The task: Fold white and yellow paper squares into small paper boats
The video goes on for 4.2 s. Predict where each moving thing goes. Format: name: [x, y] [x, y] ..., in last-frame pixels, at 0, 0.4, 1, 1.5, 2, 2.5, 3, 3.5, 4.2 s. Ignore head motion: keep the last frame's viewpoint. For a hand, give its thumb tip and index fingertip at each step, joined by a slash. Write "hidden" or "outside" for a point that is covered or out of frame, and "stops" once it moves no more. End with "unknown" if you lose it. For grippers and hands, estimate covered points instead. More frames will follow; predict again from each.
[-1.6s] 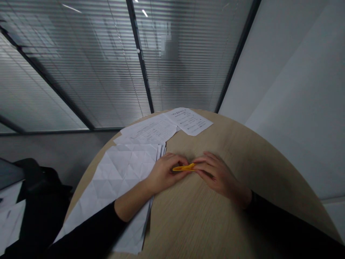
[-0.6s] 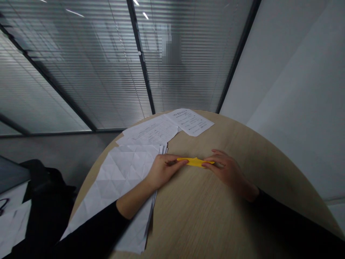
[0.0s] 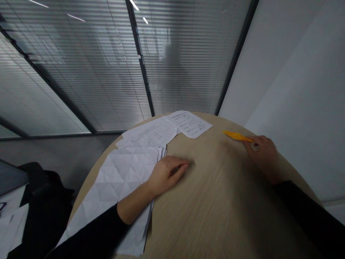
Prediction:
creased white paper sheet: [118, 189] [118, 189] [118, 189] [114, 193] [187, 169] [200, 179] [201, 182] [203, 177] [199, 173]
left hand: [187, 167]/[190, 166] [190, 173]/[194, 170] [132, 161]/[123, 150] [113, 152]/[112, 155] [175, 130]/[170, 131] [189, 166]/[190, 149] [196, 188]/[197, 163] [186, 208]/[194, 172] [187, 209]/[193, 178]
right hand: [244, 141]/[244, 139] [226, 152]/[223, 143] [219, 161]/[214, 149] [219, 161]/[213, 149] [224, 153]/[221, 142] [217, 162]/[213, 145] [207, 176]/[202, 155] [213, 199]/[203, 169] [220, 195]/[206, 170]

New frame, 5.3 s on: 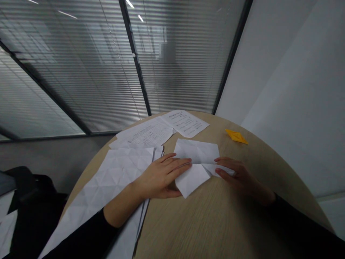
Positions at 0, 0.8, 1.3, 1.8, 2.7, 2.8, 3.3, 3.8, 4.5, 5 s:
creased white paper sheet: [198, 165] [200, 169] [194, 168] [193, 170] [198, 169] [198, 169] [198, 171] [197, 178] [196, 181] [195, 166]
left hand: [186, 193]/[195, 166] [177, 170]/[182, 165] [175, 160]/[173, 144] [183, 180]/[189, 166] [186, 186]/[188, 170] [186, 187]/[187, 169] [177, 172]/[184, 170] [186, 185]/[192, 164] [179, 173]/[187, 171] [188, 191]/[187, 165]
right hand: [216, 170]/[213, 167] [225, 174]/[217, 167] [219, 155]/[224, 142] [202, 183]/[195, 161] [209, 168]/[208, 159] [209, 168]/[208, 159] [209, 169]/[211, 170] [201, 187]/[193, 162] [212, 164]/[211, 163] [205, 204]/[195, 170]

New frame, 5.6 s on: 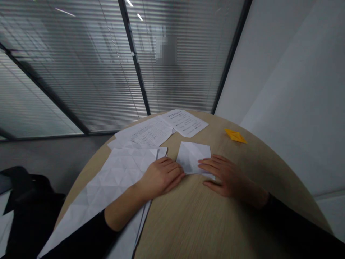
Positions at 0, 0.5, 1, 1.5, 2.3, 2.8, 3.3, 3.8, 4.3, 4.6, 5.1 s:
creased white paper sheet: [194, 159] [198, 164] [193, 167] [195, 167] [193, 188] [194, 192] [197, 188] [198, 190] [194, 184] [194, 183] [192, 190]
left hand: [184, 174]/[183, 175] [180, 165]/[179, 164] [184, 177]/[188, 168] [182, 177]/[187, 169] [184, 174]/[189, 166] [180, 171]/[184, 172] [171, 167]/[181, 169] [185, 187]/[191, 176] [181, 175]/[189, 174] [182, 175]/[187, 175] [187, 177]/[190, 175]
right hand: [204, 183]/[197, 169] [208, 165]/[206, 161] [198, 187]/[191, 163] [206, 170]/[200, 153] [206, 174]/[198, 162] [204, 179]/[195, 167] [213, 162]/[211, 156] [212, 164]/[208, 157] [207, 171]/[205, 159] [212, 165]/[208, 158] [203, 189]/[196, 176]

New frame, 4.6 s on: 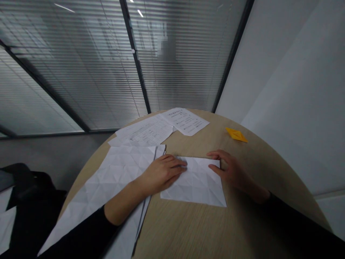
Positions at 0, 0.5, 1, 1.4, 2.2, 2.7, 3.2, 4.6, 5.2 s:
creased white paper sheet: [195, 181] [192, 189] [193, 190] [192, 184] [193, 182] [194, 182] [194, 179] [197, 178] [197, 178]
left hand: [182, 173]/[187, 173] [188, 176]/[190, 174] [193, 191]/[187, 180] [185, 174]/[184, 159] [180, 170]/[185, 153] [189, 210]/[194, 177] [183, 190]/[190, 181] [182, 188]/[198, 172] [185, 179]/[192, 163]
right hand: [212, 164]/[208, 156] [204, 187]/[196, 174] [201, 183]/[194, 173] [204, 178]/[195, 175] [204, 177]/[194, 171] [201, 196]/[191, 170] [207, 192]/[198, 180] [206, 172]/[202, 153] [208, 171]/[204, 161]

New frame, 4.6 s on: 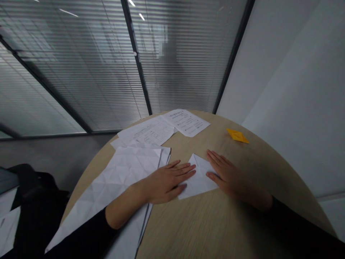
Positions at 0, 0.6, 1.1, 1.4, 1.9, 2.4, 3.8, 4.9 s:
left hand: [184, 189]/[200, 173] [187, 180]/[193, 164] [191, 182]/[190, 162] [187, 173]/[188, 168] [179, 176]/[187, 176] [183, 173]/[184, 157] [185, 177]/[188, 178] [189, 189]/[190, 172]
right hand: [208, 173]/[204, 154] [210, 172]/[206, 162] [211, 174]/[207, 152] [211, 169]/[210, 168] [211, 186]/[207, 177] [211, 171]/[208, 157] [208, 180]/[199, 160] [211, 172]/[209, 172]

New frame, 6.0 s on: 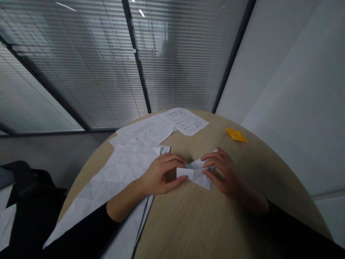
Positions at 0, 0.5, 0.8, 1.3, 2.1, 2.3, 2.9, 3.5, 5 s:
creased white paper sheet: [199, 173] [199, 172] [199, 173] [197, 169] [197, 165] [195, 164] [193, 164] [191, 166] [204, 173]
left hand: [186, 178]/[187, 171] [186, 180]/[189, 174] [189, 180]/[190, 180] [189, 184]/[192, 183] [188, 181]/[190, 180] [188, 181]/[189, 180] [192, 183]/[186, 180] [189, 178]/[182, 181] [185, 183]/[192, 186]
right hand: [206, 169]/[205, 171] [209, 168]/[206, 169] [205, 173]/[200, 166] [198, 186]/[196, 186] [199, 182]/[200, 186] [199, 180]/[200, 184] [197, 179]/[198, 185] [197, 184]/[195, 188] [211, 177]/[199, 162]

